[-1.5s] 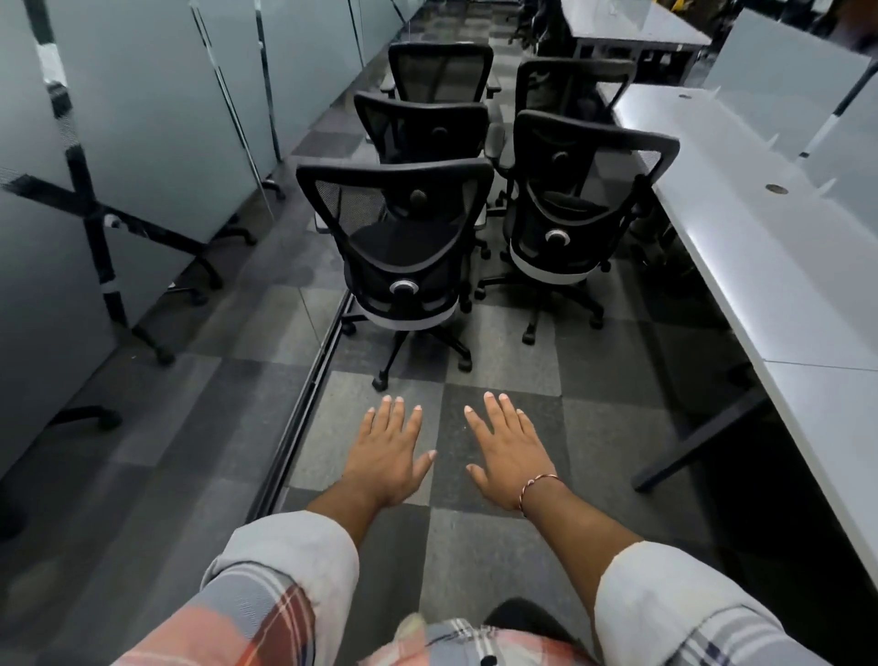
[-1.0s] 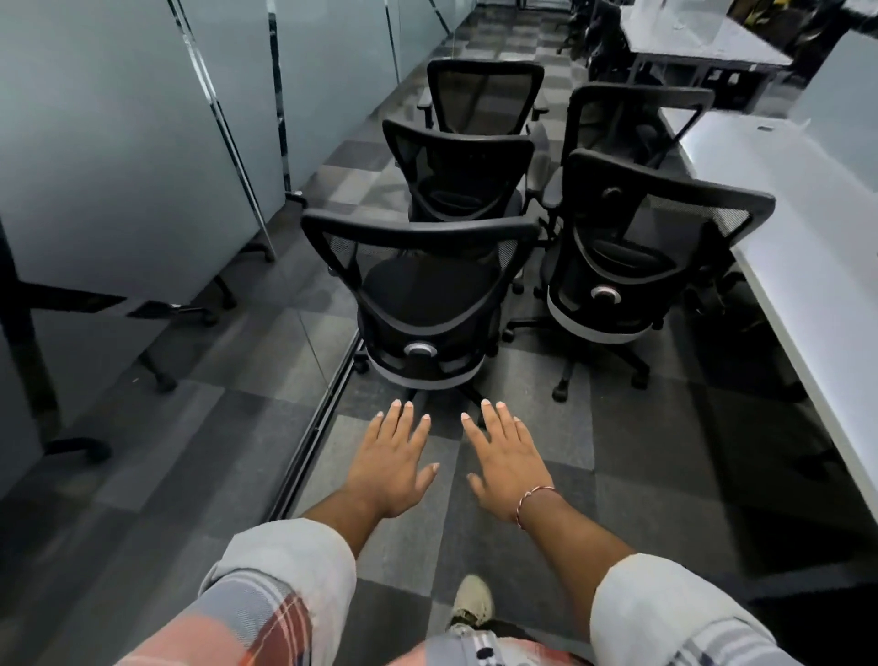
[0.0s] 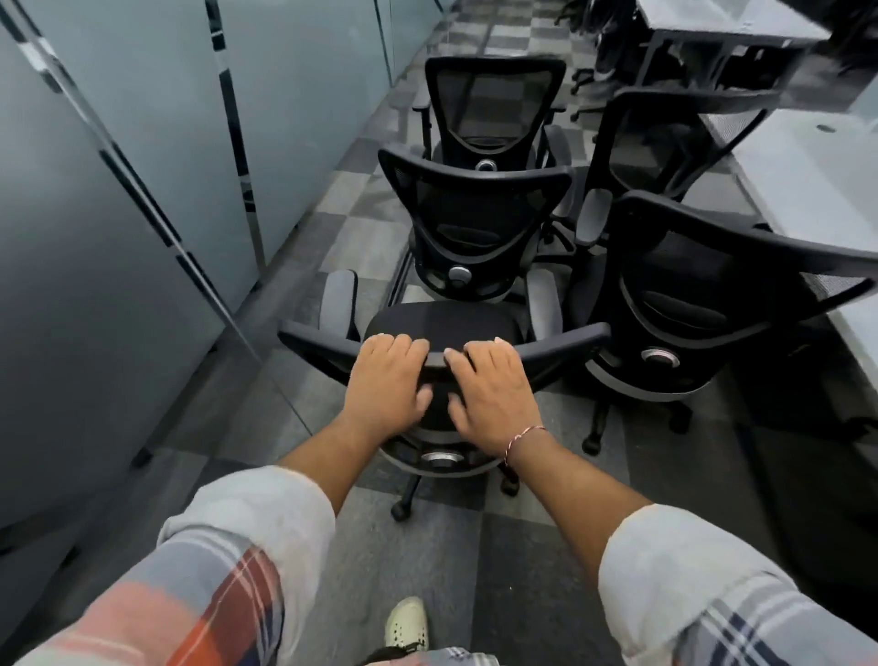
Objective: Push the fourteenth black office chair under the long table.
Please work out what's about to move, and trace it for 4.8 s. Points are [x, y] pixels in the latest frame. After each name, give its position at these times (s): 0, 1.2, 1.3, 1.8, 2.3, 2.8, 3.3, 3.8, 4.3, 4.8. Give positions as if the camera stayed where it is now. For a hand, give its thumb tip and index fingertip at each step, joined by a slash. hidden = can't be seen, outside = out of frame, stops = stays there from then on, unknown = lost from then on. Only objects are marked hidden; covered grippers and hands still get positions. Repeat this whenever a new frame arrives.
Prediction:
black mesh-back office chair: [442, 384] [439, 427] [443, 436] [485, 514] [511, 597] outside outside outside outside outside
left hand: [425, 390]/[418, 357] [408, 483]/[379, 460] [404, 504]/[376, 480] [411, 614]/[392, 577] outside outside outside unknown
right hand: [458, 400]/[455, 355] [437, 487]/[466, 473] [435, 512]/[465, 499] [442, 651]/[488, 653] outside outside unknown

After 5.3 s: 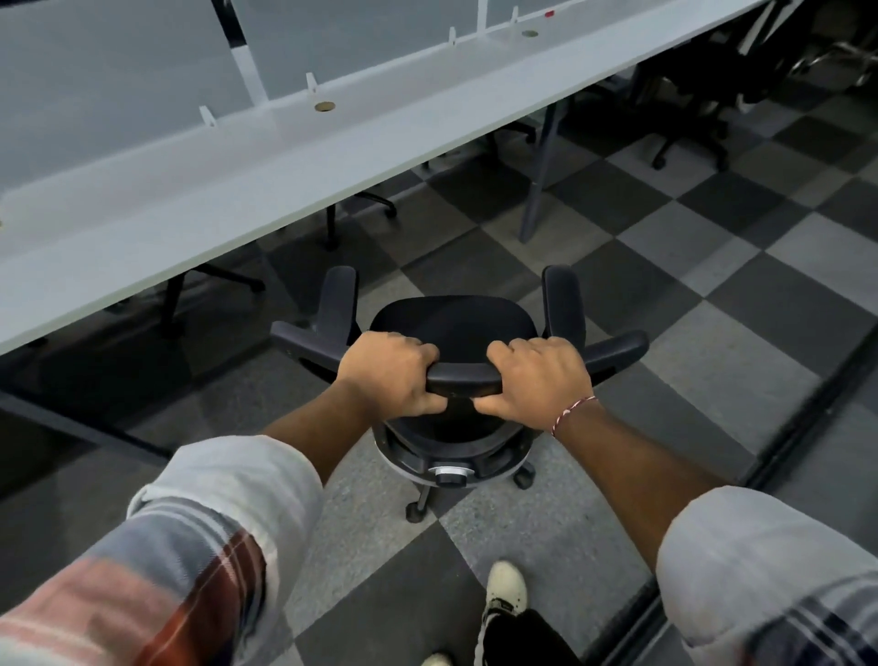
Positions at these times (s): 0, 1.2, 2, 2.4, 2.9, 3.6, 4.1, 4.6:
black mesh-back office chair: [453, 389] [559, 249] [519, 156] [528, 136] [553, 137] [606, 177] [677, 193] [735, 173]
left hand: [450, 389]/[422, 372] [565, 255]/[547, 244] [518, 157]/[506, 148] [527, 137]/[515, 129] [551, 145]/[537, 137] [610, 189]/[597, 177] [668, 193]/[651, 181] [726, 170]/[708, 158]
right hand: [474, 399]/[506, 367] [584, 271]/[610, 245] [534, 165]/[555, 146] [543, 147]/[562, 122] [566, 140]/[578, 128] [632, 204]/[655, 185] [683, 209]/[714, 195] [740, 185]/[771, 168]

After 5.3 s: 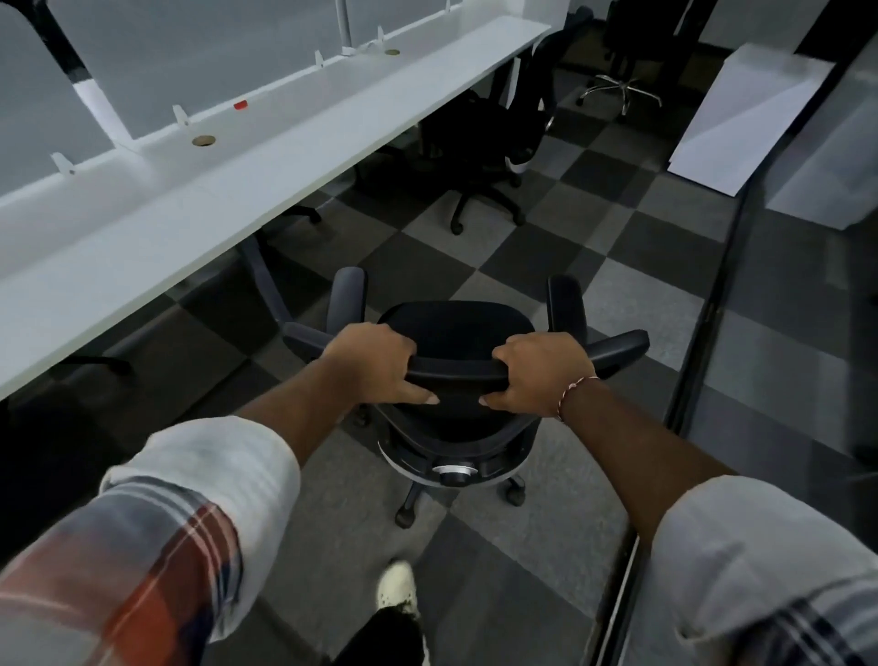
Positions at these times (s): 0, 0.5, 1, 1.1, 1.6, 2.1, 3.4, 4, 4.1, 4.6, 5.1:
black mesh-back office chair: [458, 391] [504, 277] [537, 206] [544, 195] [570, 154] [577, 136] [624, 170] [623, 183] [618, 178] [577, 153] [482, 137]
left hand: [438, 393]/[405, 369] [493, 278]/[464, 266] [531, 203]/[506, 194] [538, 193]/[513, 183] [562, 148]/[542, 139] [574, 132]/[554, 127] [636, 170]/[608, 175] [644, 172]/[615, 177] [636, 167]/[609, 171] [586, 150]/[564, 153] [482, 137]/[459, 141]
right hand: [479, 394]/[501, 375] [531, 284]/[543, 274] [560, 210]/[569, 200] [564, 199]/[575, 188] [584, 156]/[593, 146] [594, 137]/[602, 128] [652, 167]/[658, 152] [653, 171]/[656, 154] [647, 167]/[650, 149] [595, 147]/[595, 131] [498, 135]/[497, 119]

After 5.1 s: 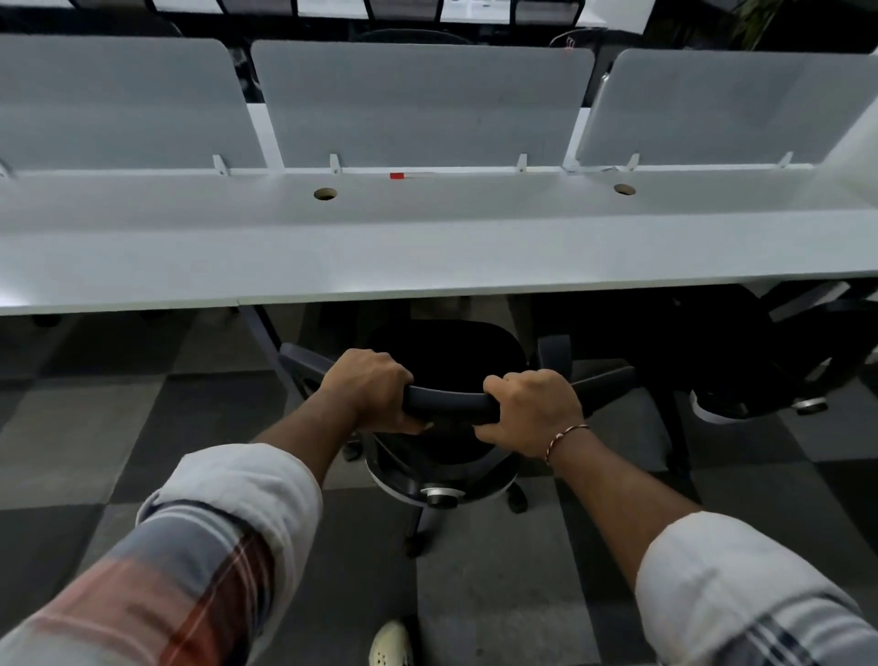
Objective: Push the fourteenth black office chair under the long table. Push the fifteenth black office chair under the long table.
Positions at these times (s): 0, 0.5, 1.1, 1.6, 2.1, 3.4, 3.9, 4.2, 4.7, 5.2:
black mesh-back office chair: [444, 415] [408, 331] [414, 303] [423, 322] [433, 314] hidden hidden hidden hidden hidden
left hand: [428, 420]/[399, 397] [392, 326]/[369, 311] [383, 296]/[357, 281] [409, 318]/[374, 269] [399, 382]/[364, 336] outside outside outside outside outside
right hand: [479, 428]/[501, 404] [429, 329]/[456, 310] [407, 297]/[438, 280] [410, 299]/[428, 266] [396, 389]/[385, 334] outside outside outside outside outside

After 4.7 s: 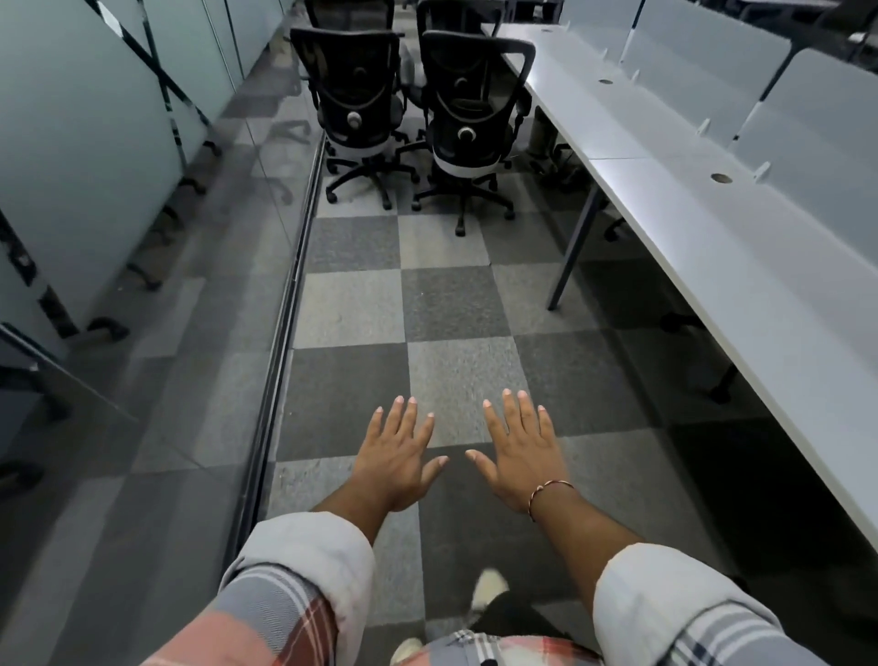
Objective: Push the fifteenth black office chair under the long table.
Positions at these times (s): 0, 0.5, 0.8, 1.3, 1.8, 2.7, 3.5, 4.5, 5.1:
black mesh-back office chair: [471, 113] [471, 113] [471, 113] [471, 113] [471, 113] [471, 113] [472, 106] [465, 113] [453, 119]
left hand: [447, 453]/[431, 406] [452, 311]/[435, 289] [447, 249]/[429, 242] [419, 186]/[414, 172] [435, 147]/[430, 137] [459, 78]/[457, 70] [477, 48]/[472, 41] [456, 53]/[452, 47] [433, 57]/[432, 50]
right hand: [471, 446]/[489, 401] [458, 297]/[469, 272] [445, 243]/[453, 226] [427, 172]/[438, 163] [443, 134]/[453, 130] [464, 76]/[473, 62] [483, 44]/[485, 29] [466, 57]/[473, 50] [442, 60]/[450, 53]

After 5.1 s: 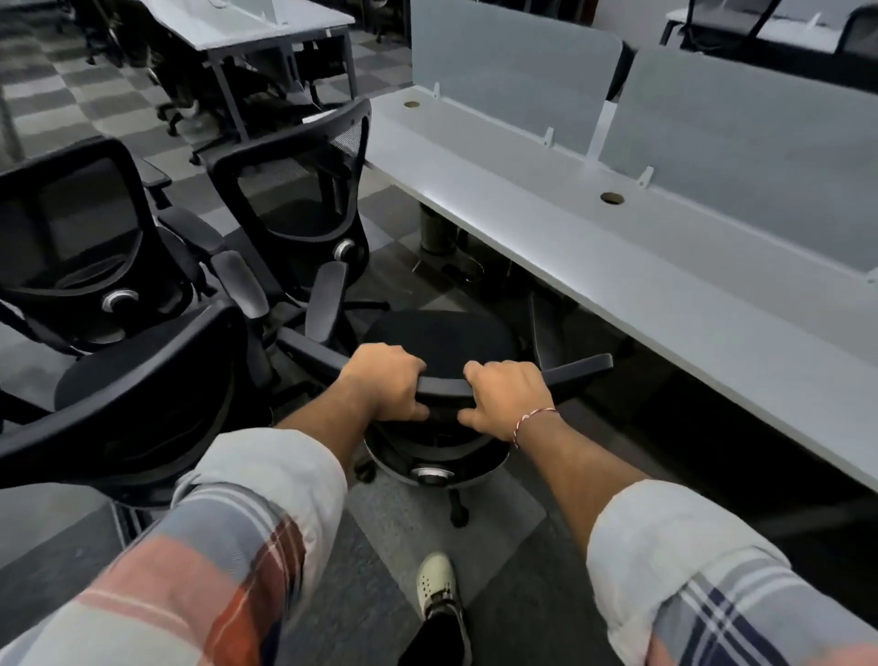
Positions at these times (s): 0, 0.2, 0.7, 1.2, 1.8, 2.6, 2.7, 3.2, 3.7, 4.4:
black mesh-back office chair: [439, 398] [443, 417] [435, 447] [467, 504] [540, 594] outside outside outside outside outside
left hand: [427, 406]/[410, 386] [428, 432]/[409, 411] [399, 484]/[380, 459] [419, 556]/[400, 524] outside/[493, 627] outside outside outside outside unknown
right hand: [461, 408]/[478, 386] [458, 438]/[483, 416] [428, 489]/[459, 472] [452, 577]/[495, 576] outside outside outside outside outside unknown

